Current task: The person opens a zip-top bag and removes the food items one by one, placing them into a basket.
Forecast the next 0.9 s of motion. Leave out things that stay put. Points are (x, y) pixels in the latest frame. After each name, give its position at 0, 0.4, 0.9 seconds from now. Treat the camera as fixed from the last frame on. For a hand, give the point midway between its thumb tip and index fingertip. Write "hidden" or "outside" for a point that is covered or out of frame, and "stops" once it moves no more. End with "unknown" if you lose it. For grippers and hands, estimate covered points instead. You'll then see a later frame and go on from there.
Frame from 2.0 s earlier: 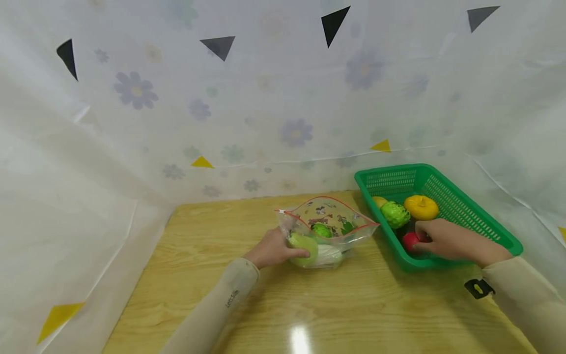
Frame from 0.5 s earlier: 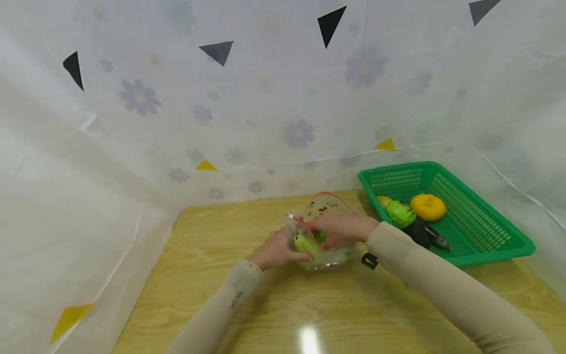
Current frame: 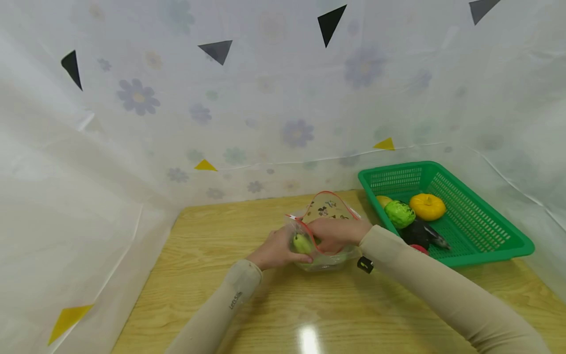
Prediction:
yellow-green pear: (304, 245) (306, 241) (321, 228)
right hand: (313, 249) (311, 241) (323, 225)

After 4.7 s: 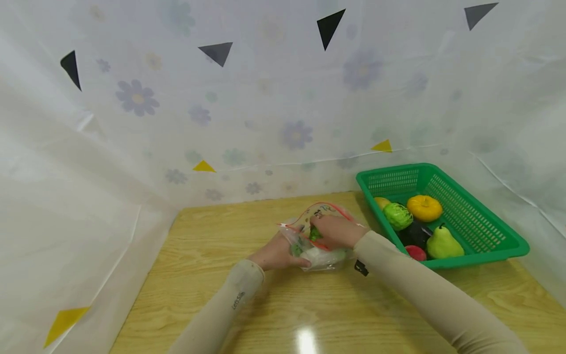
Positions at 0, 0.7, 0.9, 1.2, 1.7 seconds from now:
left hand: (313, 246) (311, 243) (313, 244) (314, 240) (313, 259)

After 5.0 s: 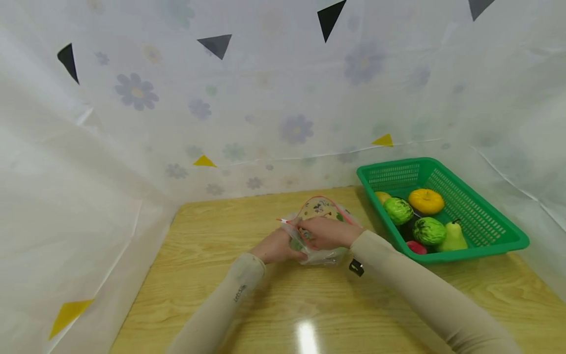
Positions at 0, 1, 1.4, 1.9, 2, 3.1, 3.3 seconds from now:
green artichoke: (298, 242) (300, 236) (306, 231) (340, 222) (349, 218) (440, 210) (448, 213)
left hand: (311, 238) (307, 258) (310, 251) (306, 242) (306, 241) (307, 251) (307, 249)
right hand: (302, 238) (299, 239) (308, 229) (345, 219) (354, 216) (448, 205) (444, 207)

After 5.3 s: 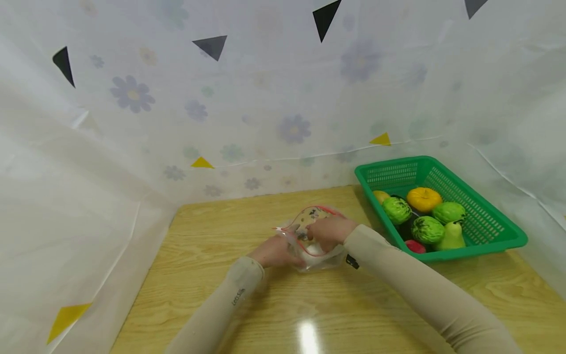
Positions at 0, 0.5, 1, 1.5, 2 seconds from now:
white radish: (317, 249) (314, 247) (309, 240) (307, 227) (325, 208)
right hand: (318, 244) (324, 247) (316, 240) (315, 227) (325, 213)

